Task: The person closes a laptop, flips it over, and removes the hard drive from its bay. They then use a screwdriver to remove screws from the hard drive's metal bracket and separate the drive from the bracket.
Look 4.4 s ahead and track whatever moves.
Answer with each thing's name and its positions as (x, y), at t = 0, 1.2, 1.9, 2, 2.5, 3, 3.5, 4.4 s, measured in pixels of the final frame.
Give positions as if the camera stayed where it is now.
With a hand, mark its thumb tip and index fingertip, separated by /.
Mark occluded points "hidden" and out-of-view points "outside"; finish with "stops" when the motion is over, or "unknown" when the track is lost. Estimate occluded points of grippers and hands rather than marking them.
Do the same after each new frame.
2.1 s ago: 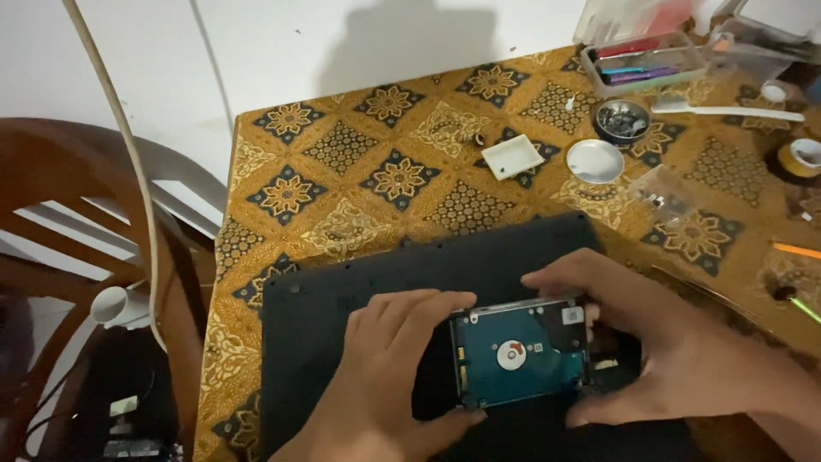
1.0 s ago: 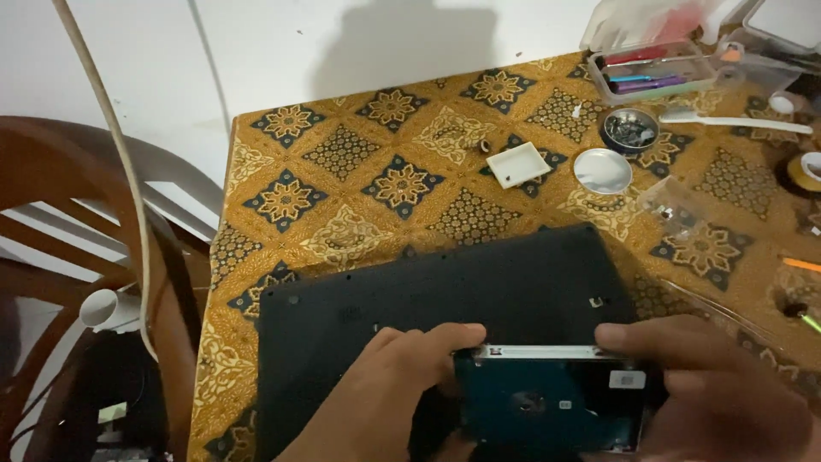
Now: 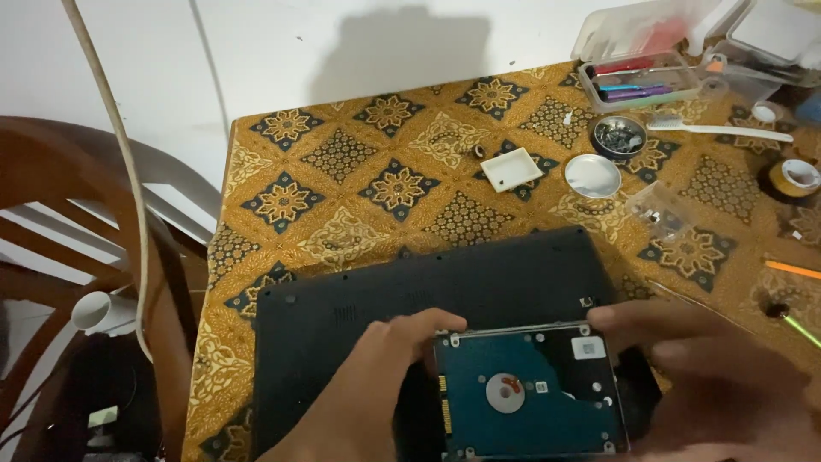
teal hard drive in metal bracket: (529, 391) (502, 385) (463, 384) (418, 373) (383, 205) (381, 205) (389, 198) (389, 198)
small white rectangular tray: (511, 169) (509, 169) (544, 248) (552, 284) (539, 349) stops
green screwdriver: (800, 329) (800, 329) (800, 329) (800, 329) (800, 329) (799, 321) (797, 315) (559, 320)
tiny black screw: (500, 182) (499, 183) (529, 269) (536, 306) (518, 377) stops
left hand: (467, 448)/(468, 320) (471, 385)/(453, 356) (415, 362)/(421, 349) (377, 364)/(390, 326) (387, 240)/(345, 181) (377, 238)/(349, 187) (437, 292)/(427, 229) (497, 414)/(507, 295)
right hand: (666, 438)/(664, 337) (523, 193)/(500, 141) (562, 273)/(538, 220) (566, 306)/(542, 253) (600, 381)/(564, 312) (770, 363)/(760, 351) (801, 322)/(809, 350) (577, 325)/(588, 312)

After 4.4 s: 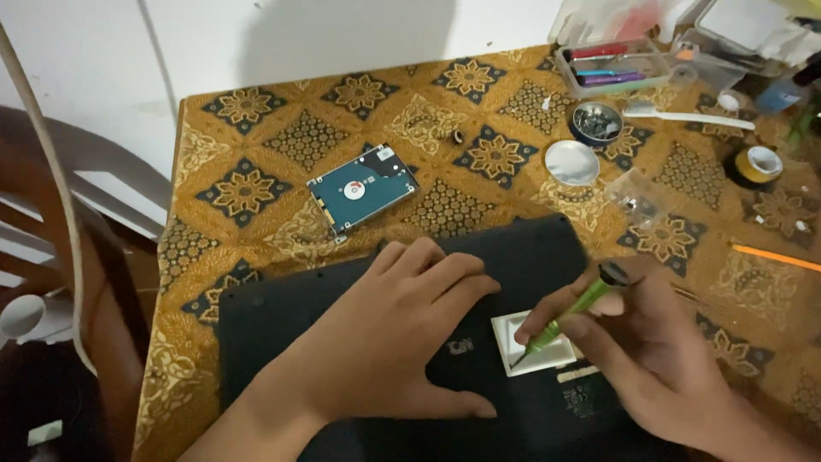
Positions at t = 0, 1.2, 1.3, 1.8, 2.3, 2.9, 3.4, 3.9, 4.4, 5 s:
green screwdriver: (567, 316) (551, 252) (524, 262) (510, 286) (506, 304) (492, 298) (481, 307) (479, 307) (488, 290) (481, 290)
left hand: (497, 416)/(500, 288) (450, 293)/(438, 295) (451, 292)/(437, 299) (453, 309)/(432, 312) (459, 323)/(437, 321) (456, 326)/(466, 324) (430, 322)/(458, 317) (418, 315)/(447, 320) (412, 312)/(446, 319) (407, 307)/(442, 320)
right hand: (574, 317)/(585, 303) (527, 279)/(540, 233) (510, 283)/(535, 220) (518, 312)/(558, 237) (504, 322)/(514, 269) (507, 333)/(501, 256) (502, 331)/(500, 260) (503, 331)/(494, 246) (500, 322)/(497, 239) (525, 316)/(530, 226)

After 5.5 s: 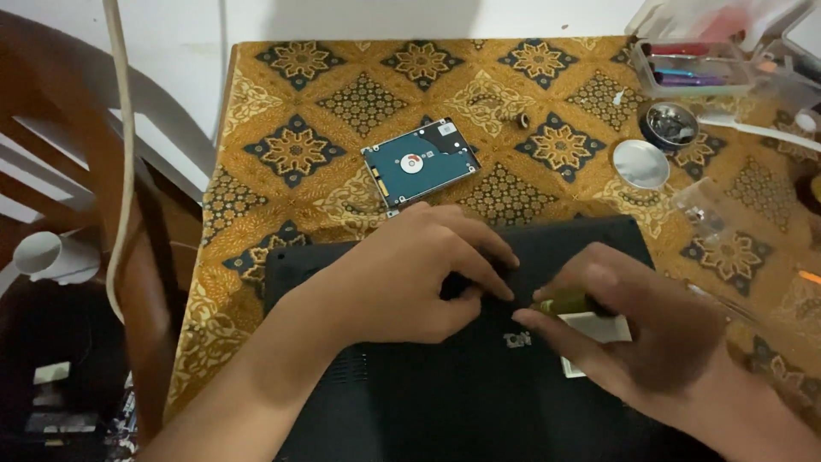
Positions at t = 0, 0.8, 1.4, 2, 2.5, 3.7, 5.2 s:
small white rectangular tray: (595, 344) (595, 344) (595, 344) (595, 344) (595, 344) (595, 344) (593, 95)
green screwdriver: (567, 304) (571, 305) (575, 302) (577, 273) (578, 293) (552, 302) (657, 52)
left hand: (476, 295)/(512, 309) (478, 300)/(516, 310) (477, 301)/(514, 308) (477, 297)/(512, 309) (476, 298)/(512, 309) (482, 294)/(517, 307) (432, 215)/(362, 129)
right hand: (532, 333)/(568, 267) (550, 324)/(552, 283) (557, 326)/(603, 238) (565, 319)/(588, 219) (533, 317)/(556, 284) (536, 331)/(549, 260) (575, 124)/(604, 104)

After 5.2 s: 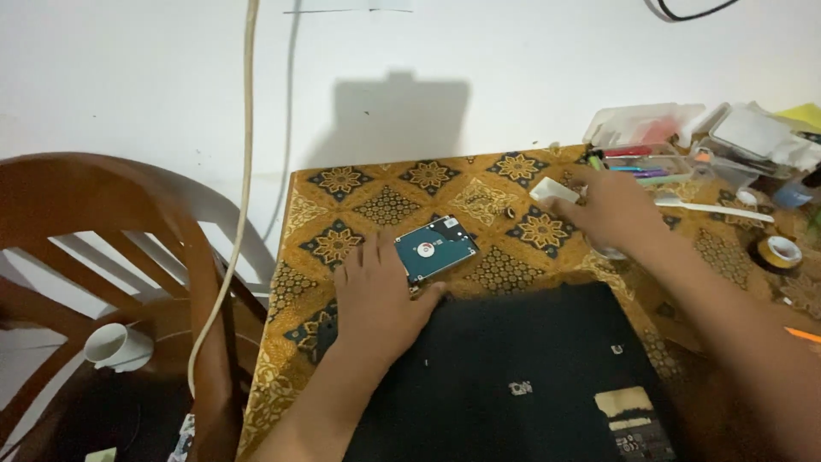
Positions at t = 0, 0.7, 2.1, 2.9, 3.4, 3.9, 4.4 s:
teal hard drive in metal bracket: (435, 248) (444, 251) (566, 435) (602, 446) (570, 445) (493, 430) (492, 424)
small white rectangular tray: (553, 194) (574, 326) stops
green screwdriver: (595, 162) (712, 262) (655, 277) (670, 347) (717, 374) (674, 403) (653, 392)
left hand: (443, 287)/(388, 227) (446, 257)/(396, 232) outside/(521, 387) (536, 459)/(537, 369) (555, 443)/(567, 402) (492, 363)/(492, 357) (492, 354)/(494, 357)
right hand: (546, 213)/(568, 197) (723, 248)/(696, 215) (647, 322)/(603, 284) (634, 381)/(698, 273) (672, 393)/(773, 297) (648, 436)/(736, 379) (621, 395)/(687, 386)

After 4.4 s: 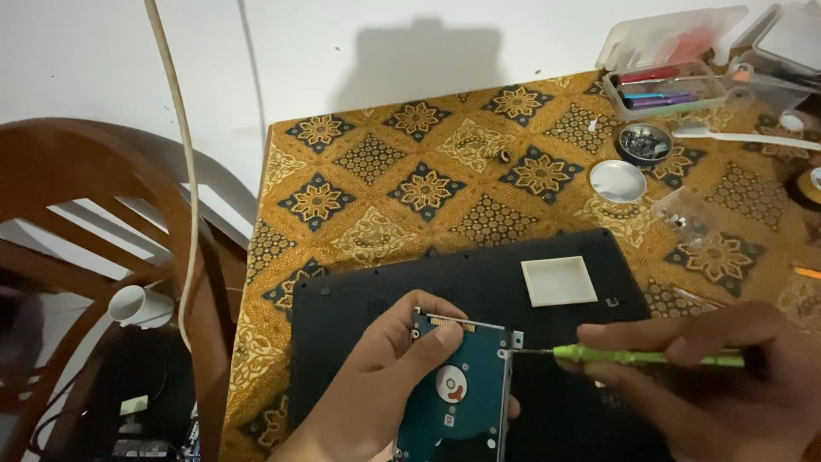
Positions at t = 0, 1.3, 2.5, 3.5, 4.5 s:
teal hard drive in metal bracket: (457, 389) (449, 390) (447, 392) (446, 390) (473, 373)
green screwdriver: (635, 357) (567, 370) (577, 374) (587, 373) (622, 337)
left hand: (454, 318)/(461, 320) (468, 334)/(450, 333) (461, 337)/(447, 330) (464, 335)/(446, 330) (498, 305)/(474, 308)
right hand: (599, 359)/(674, 351) (574, 363)/(550, 390) (577, 375)/(550, 361) (572, 393)/(547, 359) (610, 342)/(580, 328)

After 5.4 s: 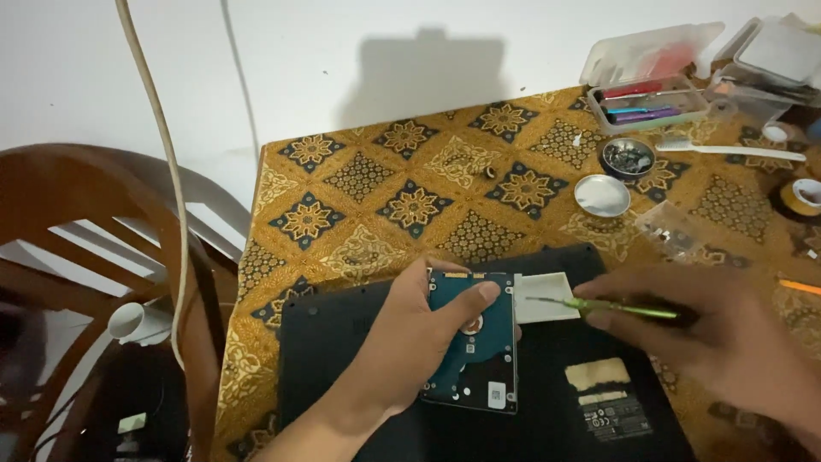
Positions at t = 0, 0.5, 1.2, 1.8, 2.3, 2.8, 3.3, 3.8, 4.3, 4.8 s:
teal hard drive in metal bracket: (472, 339) (462, 343) (460, 339) (464, 344) (465, 339) (542, 326) (544, 348) (473, 363) stops
green screwdriver: (616, 308) (625, 292) hidden hidden hidden (686, 403) (684, 329) (679, 388) (622, 347) (625, 338)
left hand: (487, 278)/(470, 272) (479, 277)/(465, 270) (472, 276)/(466, 274) (473, 277)/(465, 271) (474, 275)/(463, 272) (468, 279)/(460, 234) (506, 325)/(505, 290) (476, 321)/(472, 297) (490, 293)/(476, 281) (492, 299)/(483, 289)
right hand: (595, 320)/(577, 295) (625, 311)/(592, 281) (613, 319)/(561, 287) (584, 326)/(552, 291) (581, 317)/(580, 292) (601, 311)/(579, 326) (624, 299)/(586, 291) (625, 351)/(559, 298) (612, 361)/(594, 330) (610, 354)/(588, 319)

